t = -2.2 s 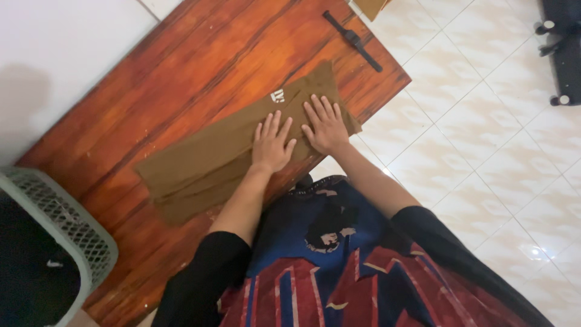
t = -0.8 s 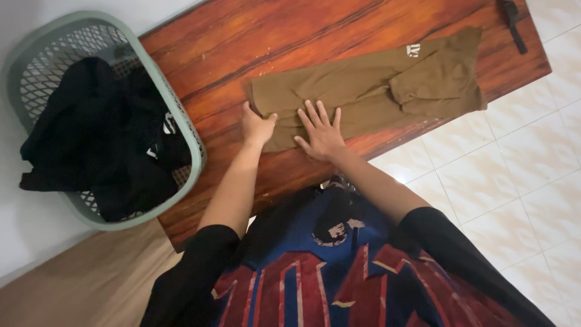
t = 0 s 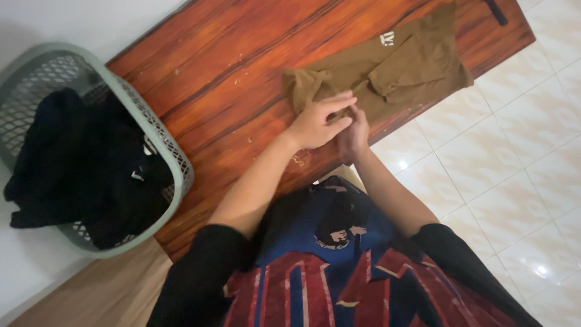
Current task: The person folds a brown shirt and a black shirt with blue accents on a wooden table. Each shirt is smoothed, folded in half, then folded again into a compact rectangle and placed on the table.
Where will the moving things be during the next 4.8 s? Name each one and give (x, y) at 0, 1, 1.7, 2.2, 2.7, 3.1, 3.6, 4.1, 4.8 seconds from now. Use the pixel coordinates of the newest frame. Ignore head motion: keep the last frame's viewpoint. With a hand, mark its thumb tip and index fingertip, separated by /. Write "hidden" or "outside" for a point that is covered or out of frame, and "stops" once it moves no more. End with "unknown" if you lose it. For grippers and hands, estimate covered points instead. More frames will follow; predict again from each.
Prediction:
brown shirt: (381, 77) (385, 67) (360, 58) (355, 61) (356, 59) (354, 83) stops
left hand: (342, 114)/(346, 94) (324, 42)/(315, 36) (308, 120)/(297, 121) (321, 124)/(321, 109) (316, 134)/(327, 112) (320, 114)/(314, 115) (314, 94)/(306, 86) (322, 79)/(312, 79) (349, 108)/(351, 79)
right hand: (354, 106)/(341, 97) (348, 118)/(357, 121) (368, 113)/(374, 111) (389, 112)/(393, 103) (378, 140)/(369, 117) (388, 122)/(381, 121) (382, 102)/(383, 102) (383, 116)/(387, 119) (355, 104)/(366, 78)

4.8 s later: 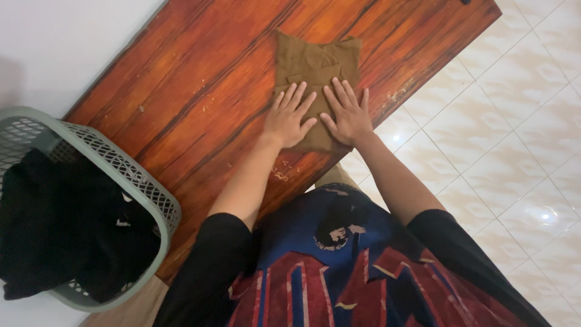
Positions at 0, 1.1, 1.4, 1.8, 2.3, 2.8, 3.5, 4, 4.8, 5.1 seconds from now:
brown shirt: (317, 93) (316, 125) (316, 96) (317, 85) (314, 89) (311, 91) (309, 95) (311, 89) (310, 99) (310, 92)
left hand: (315, 120)/(312, 91) (293, 127)/(287, 122) (293, 92)/(286, 88) (287, 109)/(289, 106) (280, 117)/(279, 125) (278, 116)/(275, 123) (304, 145)/(300, 106) (285, 138)/(293, 113) (266, 157)/(285, 128) (276, 122)/(278, 111)
right hand: (321, 115)/(327, 86) (340, 127)/(345, 120) (342, 94)/(347, 89) (342, 112)/(342, 98) (348, 116)/(344, 116) (347, 112)/(349, 116) (321, 132)/(326, 102) (331, 161)/(325, 108) (336, 146)/(331, 117) (342, 121)/(337, 108)

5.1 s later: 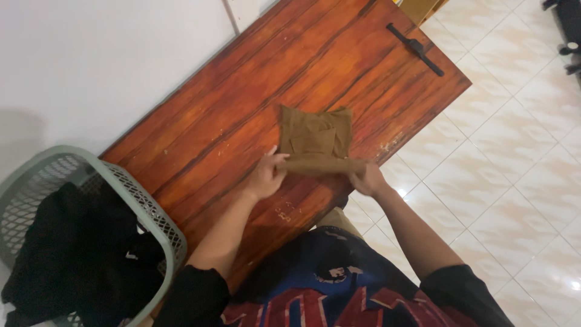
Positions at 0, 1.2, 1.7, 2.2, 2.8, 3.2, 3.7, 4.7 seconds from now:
brown shirt: (317, 145) (325, 122) (325, 123) (317, 146) (309, 161) (316, 183) (325, 164) (331, 140)
left hand: (286, 171)/(288, 161) (319, 141)/(315, 120) (321, 140)/(316, 118) (299, 164)/(291, 141) (293, 175)/(291, 168) (286, 152)/(285, 159) (304, 168)/(302, 147) (330, 172)/(319, 146)
right hand: (346, 172)/(341, 160) (323, 143)/(328, 124) (324, 144)/(330, 123) (332, 170)/(341, 143) (342, 178)/(342, 163) (346, 146)/(348, 140) (319, 151)/(322, 133) (356, 150)/(351, 127)

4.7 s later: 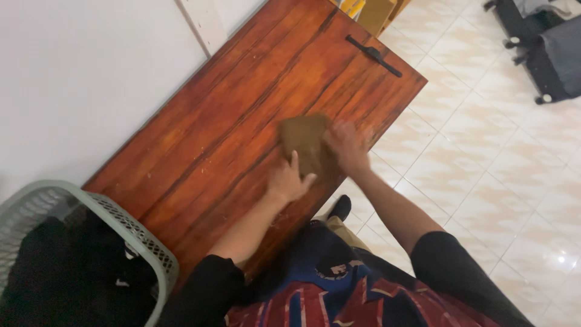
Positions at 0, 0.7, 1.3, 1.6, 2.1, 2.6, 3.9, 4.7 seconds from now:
brown shirt: (309, 145) (306, 92) outside outside outside (259, 18) stops
black shirt with blue accents: (127, 275) (127, 275) (127, 275) (127, 275) (127, 275) (127, 275) (127, 275) (80, 242)
left hand: (313, 178)/(299, 153) (314, 123)/(301, 102) (316, 29)/(306, 5) (310, 16)/outside (305, 25)/(288, 4) (289, 121)/(274, 105) (157, 270)/(138, 260) (79, 248)/(83, 242)
right hand: (336, 152)/(328, 131) (332, 131)/(326, 111) (321, 50)/(322, 19) (311, 28)/outside (314, 42)/(319, 22) (322, 92)/(322, 69) (192, 260)/(170, 241) (180, 271)/(170, 253)

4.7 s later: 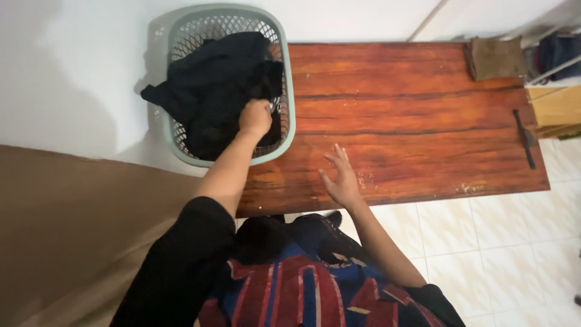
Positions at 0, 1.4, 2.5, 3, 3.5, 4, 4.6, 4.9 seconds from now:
black shirt with blue accents: (267, 102) (455, 186) (434, 188) (452, 208) (472, 183) (516, 199) (490, 163) (433, 151)
left hand: (270, 105)/(271, 104) (375, 159)/(379, 142) (459, 206)/(462, 198) (440, 183)/(436, 171) (440, 102)/(462, 93) (429, 134)/(436, 138) (371, 167)/(371, 167) (341, 164)/(341, 165)
right hand: (322, 173)/(327, 157) (520, 204)/(514, 196) (457, 207)/(454, 200) (500, 226)/(503, 230) (539, 255)/(542, 247) outside outside/(563, 112) (425, 105)/(455, 63)

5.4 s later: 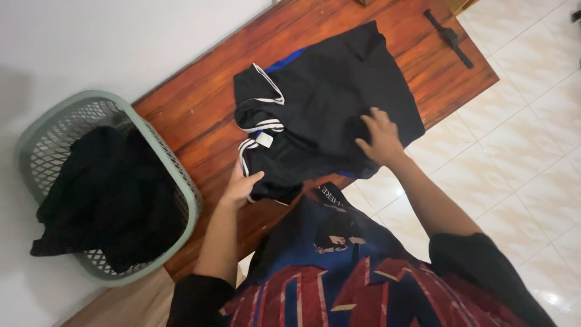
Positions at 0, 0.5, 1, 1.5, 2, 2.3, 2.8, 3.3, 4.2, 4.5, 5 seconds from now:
black shirt with blue accents: (327, 107) (318, 110) (317, 111) (313, 108) (298, 113) (303, 126) (316, 138) (301, 130) (296, 126) (298, 124) (308, 138)
left hand: (260, 169)/(250, 147) (228, 147)/(206, 137) (233, 157)/(224, 136) (246, 139)/(230, 118) (304, 172)/(300, 166) (302, 183)/(301, 184) (280, 162)/(279, 165) (301, 139)/(298, 114) (243, 152)/(243, 148) (221, 150)/(224, 144) (247, 167)/(244, 168)
right hand: (360, 142)/(367, 117) (382, 149)/(394, 149) (400, 144)/(393, 145) (352, 168)/(360, 174) (304, 189)/(299, 183) (336, 145)/(332, 132) (346, 159)/(349, 154) (317, 166)/(310, 162) (378, 145)/(380, 143) (430, 124)/(426, 132) (396, 152)/(398, 150)

